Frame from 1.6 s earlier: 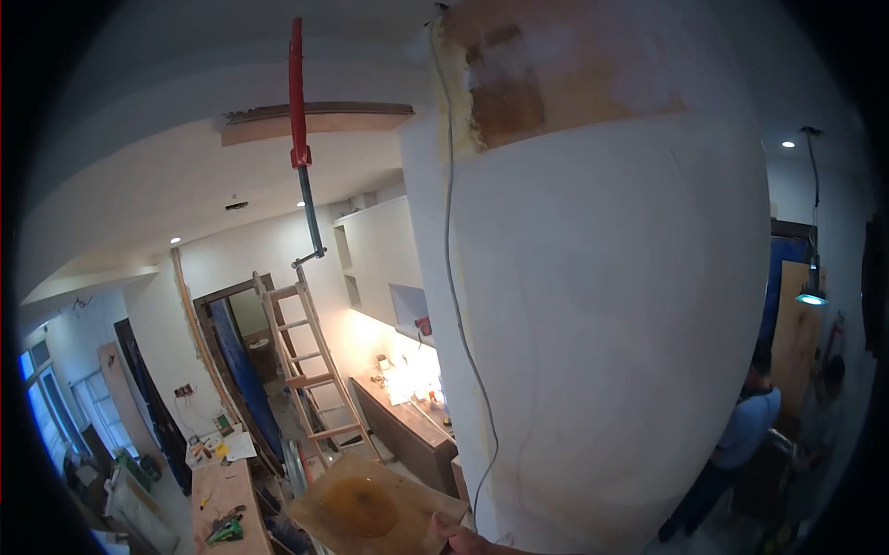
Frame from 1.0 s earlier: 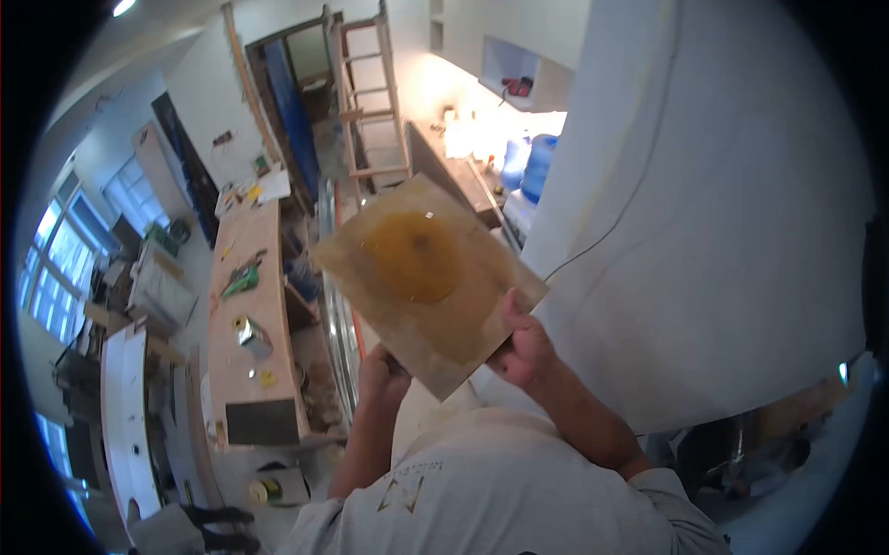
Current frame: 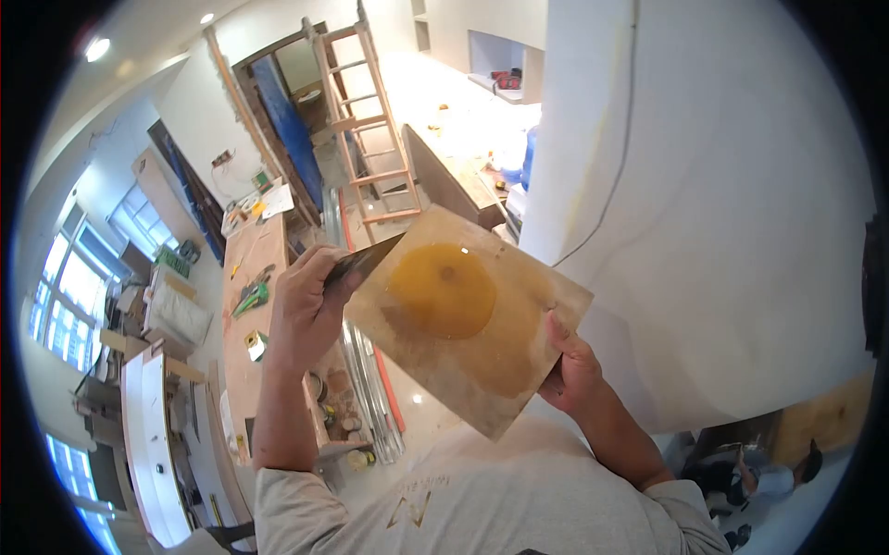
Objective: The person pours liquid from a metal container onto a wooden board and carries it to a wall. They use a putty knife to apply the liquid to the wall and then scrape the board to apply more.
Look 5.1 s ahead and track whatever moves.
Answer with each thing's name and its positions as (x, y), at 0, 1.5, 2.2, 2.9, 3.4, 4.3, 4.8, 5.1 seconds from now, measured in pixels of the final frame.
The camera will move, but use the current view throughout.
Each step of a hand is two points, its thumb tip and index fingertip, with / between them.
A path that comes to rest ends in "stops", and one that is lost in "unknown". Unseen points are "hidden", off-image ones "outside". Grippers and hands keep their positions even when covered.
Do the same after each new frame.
square plywood board: (468, 316) (682, 397) (545, 349) hidden hidden hidden hidden hidden
metal putty knife: (364, 259) (765, 121) (378, 257) hidden hidden hidden hidden hidden
left hand: (354, 276)/(353, 264) (737, 111)/(731, 87) (369, 246)/(376, 238) unknown
right hand: (552, 315)/(516, 305) (802, 452)/(780, 402) (634, 380)/(596, 342) unknown

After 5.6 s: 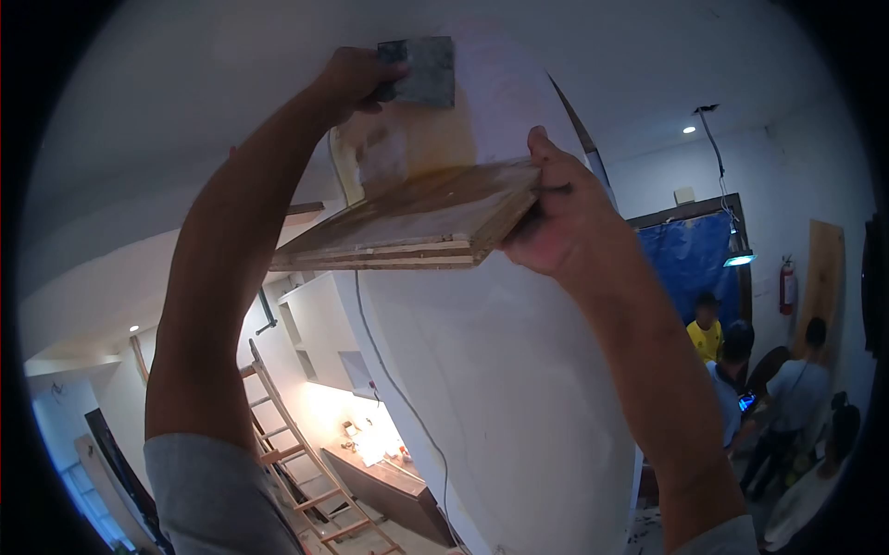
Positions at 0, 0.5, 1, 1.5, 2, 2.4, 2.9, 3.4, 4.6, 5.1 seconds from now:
square plywood board: (417, 219) (414, 223) (426, 234) (424, 232) (419, 242) (419, 246) (437, 242) (443, 247) (423, 277) (451, 420)
metal putty knife: (418, 71) (342, 130) (372, 143) (520, 56) (391, 162) (445, 168) (443, 77) (493, 76) (402, 163) (368, 185)
left hand: (410, 66)/(395, 78) (337, 121)/(326, 132) (350, 147)/(352, 142) (520, 36)/(508, 47) (356, 166)/(355, 156) (419, 171)/(423, 153) (426, 78)/(417, 63) (480, 66)/(463, 51) (387, 160)/(379, 151) (355, 187)/(343, 189)
right hand: (531, 111)/(483, 141) (528, 126)/(493, 149) (535, 136)/(505, 161) (536, 139)/(492, 164) (543, 138)/(493, 165) (546, 134)/(493, 159) (554, 135)/(500, 164) (559, 145)/(504, 170) (545, 167)/(494, 192) (598, 338)/(535, 334)

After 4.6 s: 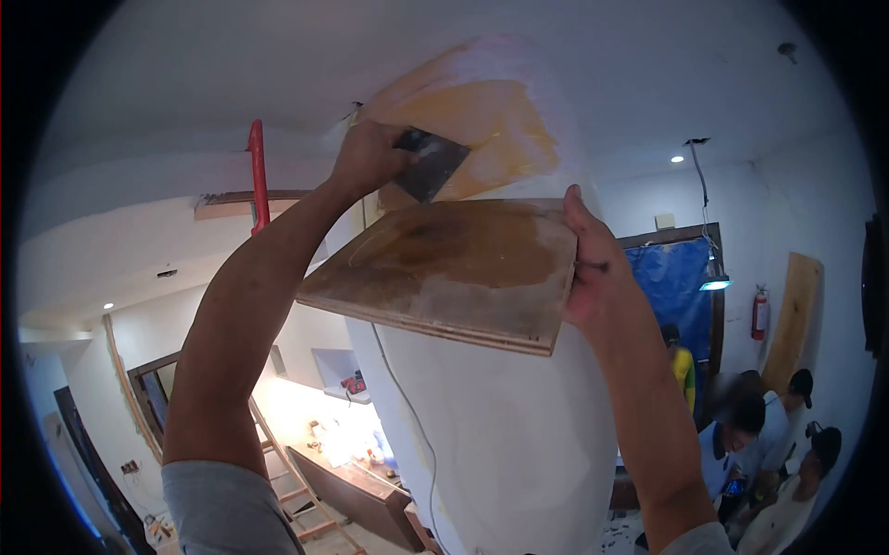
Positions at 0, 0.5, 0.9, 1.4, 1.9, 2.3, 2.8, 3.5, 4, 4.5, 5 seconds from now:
square plywood board: (451, 271) (474, 408) hidden hidden hidden hidden hidden (708, 457) (698, 452) (707, 453) (719, 464)
metal putty knife: (428, 162) (385, 179) (351, 170) (367, 168) (385, 166) (389, 160) (386, 166) (383, 177) (394, 223) (448, 118) (455, 114)
left hand: (415, 157)/(405, 148) (373, 180)/(359, 180) (351, 164)/(342, 164) (464, 117)/(449, 115) (385, 162)/(376, 164) (401, 180)/(388, 183) (425, 53)/(421, 54) (385, 150)/(362, 154) (384, 207)/(378, 213) (427, 80)/(428, 94) (496, 29)/(488, 27)
right hand: (576, 183)/(524, 200) (616, 331)/(553, 330) unknown

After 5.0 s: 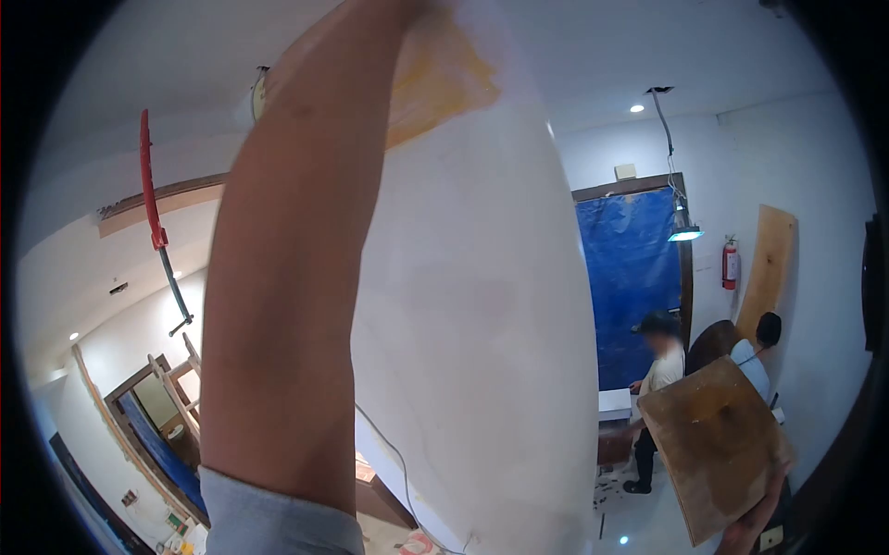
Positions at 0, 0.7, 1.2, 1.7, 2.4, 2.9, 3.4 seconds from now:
square plywood board: (713, 444) (720, 437) (703, 440) (693, 435) (703, 440) (700, 439) (691, 456)
metal putty knife: (358, 54) (370, 44) (359, 58) (377, 114) (302, 75) (304, 92) (307, 113)
left hand: outside (336, 67)/(346, 47) (335, 60)/(335, 54) (360, 149)/(368, 126) (287, 80)/(288, 71) (268, 83)/(269, 79) (292, 125)/(297, 113)
right hand: (779, 489)/(773, 446) (789, 450)/(769, 431) (764, 483)/(771, 438) (767, 449)/(749, 423) (770, 448)/(753, 432) (767, 450)/(752, 435) (759, 463)/(748, 445)

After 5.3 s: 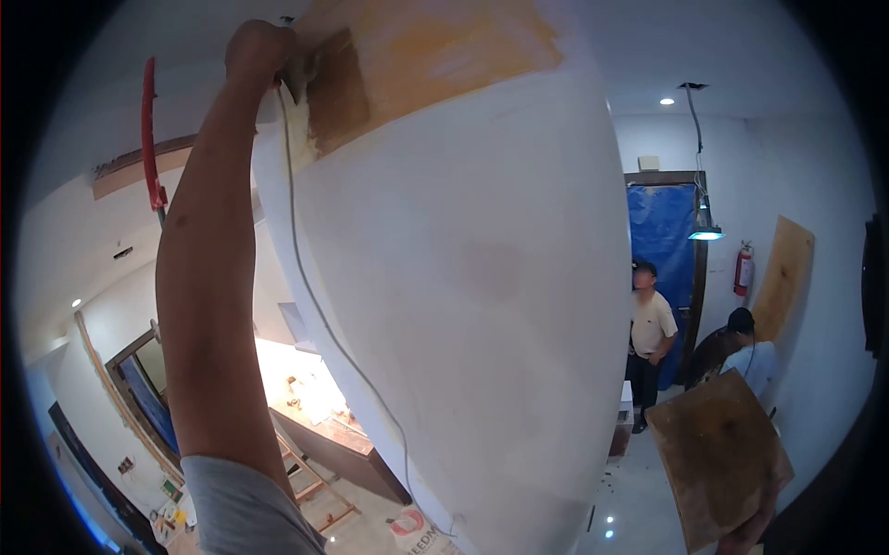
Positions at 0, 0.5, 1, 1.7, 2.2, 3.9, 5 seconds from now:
metal putty knife: (292, 76) hidden hidden hidden (264, 138) (550, 15) hidden

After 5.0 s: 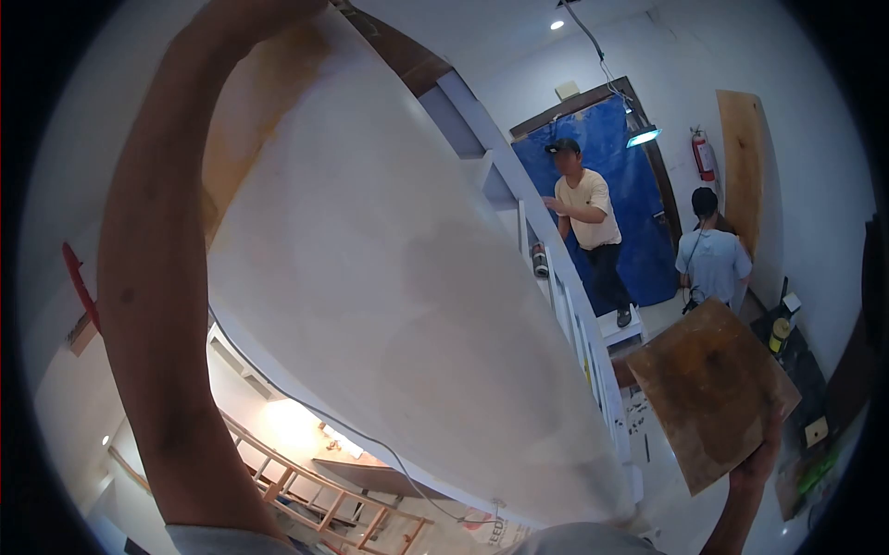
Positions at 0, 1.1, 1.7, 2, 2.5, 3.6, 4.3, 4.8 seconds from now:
square plywood board: (711, 391) (706, 384) (701, 383) (692, 383) (695, 384) hidden (716, 391) (711, 388)
metal putty knife: hidden (277, 51) (185, 165) (199, 165) (240, 118) (326, 58) (394, 39) hidden
left hand: outside (227, 44)/(240, 35) (155, 167)/(166, 150) (169, 169)/(174, 153) (208, 98)/(200, 103) (355, 10)/outside (390, 10)/(383, 6) unknown
right hand: (783, 407)/(762, 388) (780, 403)/(759, 382) (776, 392)/(755, 373) (769, 390)/(747, 372) (770, 394)/(747, 375) unknown

